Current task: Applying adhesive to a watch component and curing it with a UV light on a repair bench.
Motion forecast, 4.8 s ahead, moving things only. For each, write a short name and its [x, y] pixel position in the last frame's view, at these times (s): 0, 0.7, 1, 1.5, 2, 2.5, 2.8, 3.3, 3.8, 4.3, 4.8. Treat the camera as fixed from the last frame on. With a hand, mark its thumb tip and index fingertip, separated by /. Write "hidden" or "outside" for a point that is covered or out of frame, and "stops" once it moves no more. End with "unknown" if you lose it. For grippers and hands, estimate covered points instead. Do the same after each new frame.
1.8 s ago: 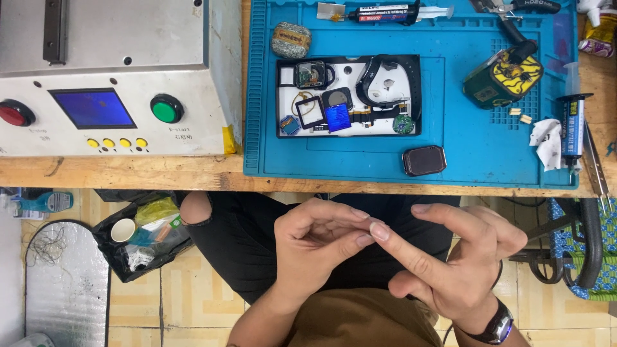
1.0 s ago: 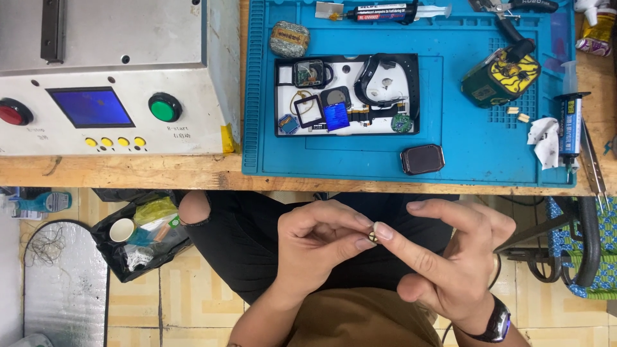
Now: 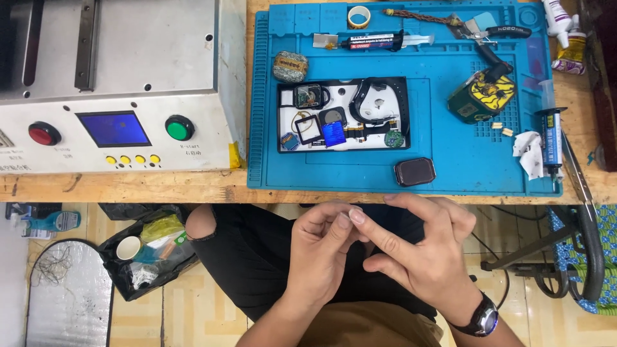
tiny round metal watch component: hidden hidden hidden hidden hidden hidden hidden [362, 219] [364, 224] [369, 212] [365, 204]
left hand: [348, 218]/[357, 213] [348, 220]/[357, 210] [351, 223]/[355, 216] [356, 225]/[361, 224] [364, 222]/[372, 220] [361, 226]/[365, 217] [363, 228]/[365, 222] [359, 223]/[367, 217] [359, 227]/[365, 220] [357, 218]/[368, 208] [338, 201]/[364, 203]
right hand: [370, 272]/[358, 213] [377, 274]/[359, 210] [377, 280]/[357, 215] [383, 284]/[367, 222] [387, 282]/[372, 220] [382, 274]/[369, 214] [387, 286]/[369, 220] [396, 284]/[374, 216] [424, 288]/[382, 221] [422, 260]/[396, 210] [454, 225]/[472, 196]

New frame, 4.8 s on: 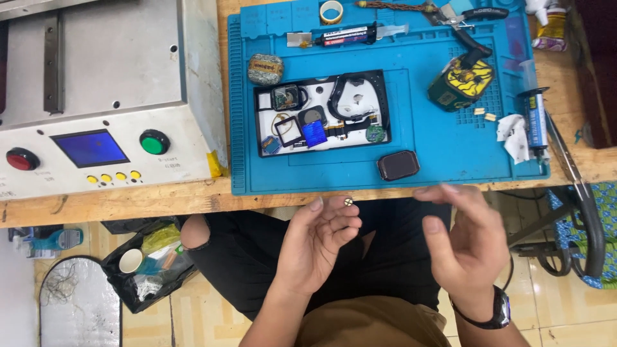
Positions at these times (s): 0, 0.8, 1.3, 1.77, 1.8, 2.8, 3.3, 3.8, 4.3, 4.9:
tiny round metal watch component: [348, 201] [337, 190] [335, 191] [340, 181] [340, 181] [330, 173] [340, 175] hidden hidden [327, 166]
yellow and green UV lamp: [461, 83] [448, 107] [363, 175] [373, 159] [373, 159] [363, 157] [378, 153] [410, 141] [409, 141] [376, 148]
left hand: [320, 201]/[347, 201] [307, 190]/[337, 189] [304, 191]/[321, 185] [315, 193]/[338, 180] [314, 193]/[335, 180] [322, 189]/[335, 175] [335, 189]/[336, 178] [316, 187]/[351, 170] [323, 177]/[343, 172] [304, 162]/[307, 156]
right hand: [432, 218]/[447, 188] [441, 116]/[527, 42] [370, 201]/[421, 149] [381, 184]/[435, 132] [380, 184]/[435, 134] [358, 173]/[393, 128] [385, 163]/[437, 115] [425, 142]/[500, 99] [421, 143]/[496, 99] [371, 159]/[431, 102]

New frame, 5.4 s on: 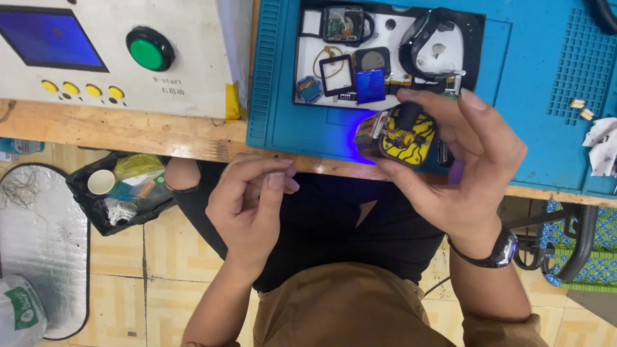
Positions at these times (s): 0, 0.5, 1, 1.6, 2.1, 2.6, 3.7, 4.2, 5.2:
yellow and green UV lamp: [397, 136] [383, 136] [385, 143] stops
left hand: [277, 172]/[284, 167] [283, 190]/[276, 176] [424, 175]/[383, 111] [425, 182]/[380, 112] [306, 274]/[276, 236] [343, 171]/[330, 158] [350, 160]/[339, 152] [355, 159]/[345, 156] [345, 163]/[349, 173]
right hand: [382, 162]/[467, 93] [372, 181]/[427, 102] [422, 220]/[443, 194] [399, 223]/[436, 196] [414, 235]/[447, 211] [421, 217]/[448, 231] [403, 215]/[421, 229] [427, 242]/[448, 256] [393, 301]/[402, 285]

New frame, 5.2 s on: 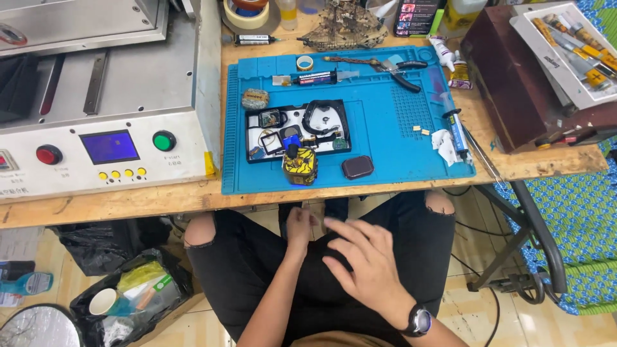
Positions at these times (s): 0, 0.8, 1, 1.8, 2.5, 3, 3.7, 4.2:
black round-faced watch with strap: [322, 117] [313, 117] [315, 124] [309, 64] [233, 24] [256, 45] [230, 20] [302, 53]
left hand: [305, 209]/[310, 216] [239, 40]/[245, 87] [283, 21]/[263, 12] [305, 48]/[306, 55] [226, 12]/[234, 23] [264, 33]/[259, 19] [230, 8]/outside [296, 51]/[294, 20]
right hand: [324, 254]/[329, 243] [318, 93]/[295, 94] [305, 91]/[301, 92] [314, 44]/[319, 14] [318, 41]/[308, 21] [296, 80]/[301, 73] outside [312, 38]/[301, 27]

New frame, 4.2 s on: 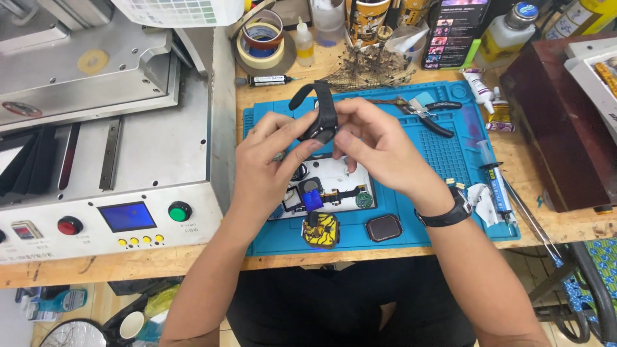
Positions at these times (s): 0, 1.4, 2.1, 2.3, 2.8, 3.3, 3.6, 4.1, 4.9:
yellow and green UV lamp: [320, 229] [320, 229] [320, 229] [320, 229] [320, 229] [320, 229] [323, 232] [336, 230] [426, 181]
black round-faced watch with strap: [322, 118] [358, 168] [323, 166] [321, 161] [328, 161] [311, 142] [309, 139] [313, 135] [280, 128]
left hand: [316, 141]/[315, 112] [306, 152]/[302, 155] [305, 177]/[305, 159] [318, 182]/[309, 155] [326, 182]/[324, 142] [320, 167]/[298, 124] [323, 160]/[295, 123] [328, 155]/[296, 116] [307, 142]/[278, 126]
right hand: [335, 131]/[322, 113] [348, 177]/[336, 164] [331, 181]/[326, 169] [332, 170]/[326, 161] [345, 168]/[329, 142] [319, 270]/[326, 208] [308, 256]/[312, 209] [320, 249]/[343, 189] [421, 196]/[447, 187]

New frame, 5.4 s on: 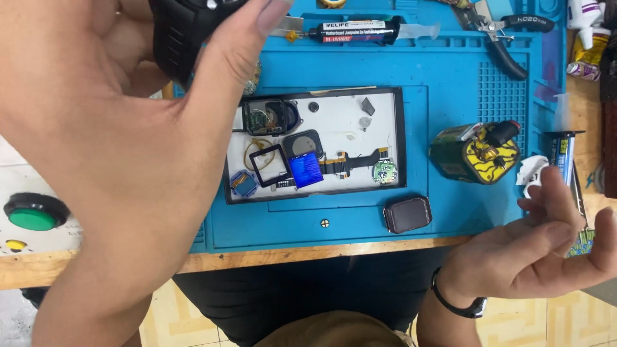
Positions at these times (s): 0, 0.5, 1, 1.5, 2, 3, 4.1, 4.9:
black round-faced watch with strap: [193, 27] [282, 31] [302, 105] [291, 104] [293, 89] [261, 69] hidden [247, 123]
black adhesive syringe with red and blue label: [361, 33] [361, 33] [361, 33] [361, 33] [361, 33] [361, 33] hidden [395, 325]
left hand: [293, 81]/[223, 57] [305, 59]/outside [306, 123]/[290, 70] [296, 133]/[287, 80] [271, 145]/[267, 89] [280, 91]/[254, 13] [289, 113]/[231, 86] [360, 329]/[373, 324]
right hand: [569, 229]/[610, 217] [547, 206]/[601, 223] [564, 244]/[611, 238] [550, 239]/[538, 209] [501, 239]/[479, 216] [493, 260]/[493, 231] unknown

